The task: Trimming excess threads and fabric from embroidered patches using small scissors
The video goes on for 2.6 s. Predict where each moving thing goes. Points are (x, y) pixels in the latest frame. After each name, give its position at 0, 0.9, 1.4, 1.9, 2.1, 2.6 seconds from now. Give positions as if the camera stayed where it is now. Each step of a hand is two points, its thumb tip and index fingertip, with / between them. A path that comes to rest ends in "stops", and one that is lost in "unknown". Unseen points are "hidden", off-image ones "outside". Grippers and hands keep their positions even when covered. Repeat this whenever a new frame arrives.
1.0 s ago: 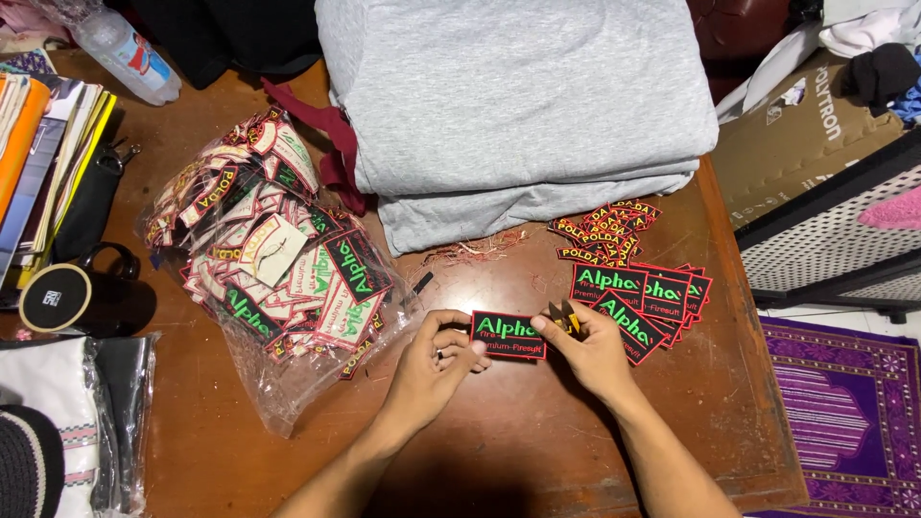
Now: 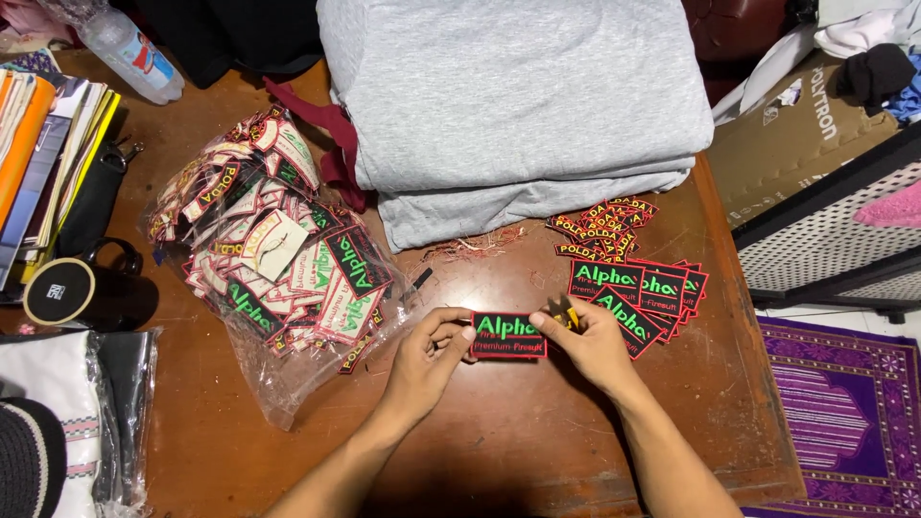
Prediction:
black Alpha patch stack with red border: (508, 337) (459, 296) (461, 298) (466, 298) (467, 301) (454, 313)
small yellow-handled thread scissors: (566, 315) (530, 319) (524, 324) (517, 328) stops
right hand: (537, 320)/(542, 324) (523, 328)/(517, 301) (512, 333)/(510, 306) (510, 337)/(506, 311) stops

